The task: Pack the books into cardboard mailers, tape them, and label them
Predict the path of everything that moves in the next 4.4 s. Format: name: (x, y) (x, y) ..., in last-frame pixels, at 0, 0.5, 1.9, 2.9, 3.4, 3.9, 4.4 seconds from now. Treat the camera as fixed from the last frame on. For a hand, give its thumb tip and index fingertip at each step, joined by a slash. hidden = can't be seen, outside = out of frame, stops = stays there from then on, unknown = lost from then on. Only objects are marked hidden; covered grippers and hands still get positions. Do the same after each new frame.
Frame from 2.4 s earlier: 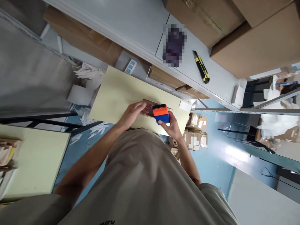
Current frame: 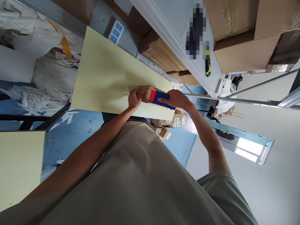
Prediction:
orange and blue tape dispenser: (162, 99) (161, 102) (162, 101) (183, 111) (174, 109) stops
brown cardboard mailer: (151, 95) (152, 96) (156, 100) (151, 99) (151, 99) (152, 99) (153, 100)
left hand: (141, 93)/(140, 91) (156, 106)/(157, 88) (148, 98)/(143, 92) (143, 93)/(141, 92) (145, 92)/(141, 92) (146, 93)/(143, 93) (147, 94)/(144, 91)
right hand: (157, 100)/(167, 103) (157, 103)/(165, 103) (161, 101)/(163, 98) (182, 111)/(183, 113) (174, 109)/(174, 108) unknown

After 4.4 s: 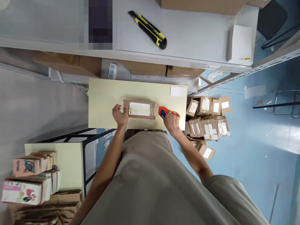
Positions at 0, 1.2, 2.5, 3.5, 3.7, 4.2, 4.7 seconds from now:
orange and blue tape dispenser: (168, 113) (190, 36) stops
brown cardboard mailer: (140, 109) (140, 109) (141, 109) (141, 101) stops
left hand: (126, 106)/(123, 104) (137, 100)/(135, 90) (138, 106)/(130, 105) (124, 110)/(127, 108) (128, 114)/(130, 113) (129, 107)/(128, 102) (168, 100)/(169, 96)
right hand: (164, 116)/(169, 115) (173, 82)/(166, 66) (147, 110)/(158, 109) (155, 110)/(156, 108) (157, 114)/(156, 113) (175, 105)/(174, 106) (182, 96)/(182, 96)

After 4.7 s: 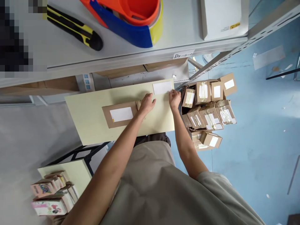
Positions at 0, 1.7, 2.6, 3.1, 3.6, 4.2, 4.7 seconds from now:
white shipping label: (163, 88) (147, 89) (147, 90) (137, 99) (124, 121) (86, 140) (31, 163)
left hand: (154, 100)/(154, 95) (141, 81)/(140, 85) (139, 83)/(139, 88) (119, 96)/(123, 102) (102, 122)/(112, 123) (69, 143)/(69, 143) (15, 171)/(28, 167)
right hand: (170, 91)/(171, 90) (151, 80)/(153, 91) (153, 82)/(154, 90) (148, 79)/(152, 89) (131, 120)/(141, 122) (80, 148)/(103, 143) (51, 149)/(62, 143)

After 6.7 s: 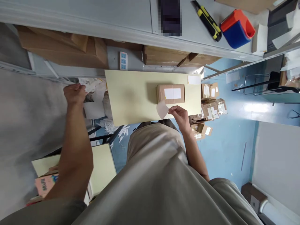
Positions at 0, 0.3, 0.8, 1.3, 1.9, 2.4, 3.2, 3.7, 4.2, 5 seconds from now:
white shipping label: (162, 110) (170, 106) (181, 104) (184, 98) (183, 97) (174, 99) (169, 93) stops
left hand: (94, 75)/(86, 85) (157, 95)/(151, 98) (187, 106)/(177, 104) (182, 97)/(174, 101) (181, 95)/(174, 100) (168, 98)/(164, 101) (163, 92)/(161, 94) stops
right hand: (169, 109)/(169, 112) (175, 105)/(175, 108) (185, 100)/(183, 104) (192, 99)/(190, 100) (189, 98)/(187, 101) (184, 100)/(184, 102) (177, 93)/(176, 96) (178, 93)/(176, 96) (178, 93)/(177, 95) (170, 97)/(171, 96)

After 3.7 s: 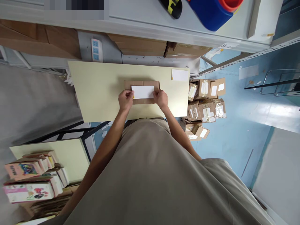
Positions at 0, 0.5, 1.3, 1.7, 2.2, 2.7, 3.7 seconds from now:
left hand: (133, 91)/(132, 93) (134, 90)/(133, 93) (134, 92)/(133, 93) (134, 91)/(133, 94) (133, 92)/(134, 94) (135, 96)/(131, 89) (134, 98)/(130, 91)
right hand: (154, 93)/(153, 95) (154, 92)/(154, 94) (145, 96)/(146, 96) (143, 86)/(143, 88) (136, 88)/(140, 90) (136, 91)/(140, 89) (134, 94)/(139, 91)

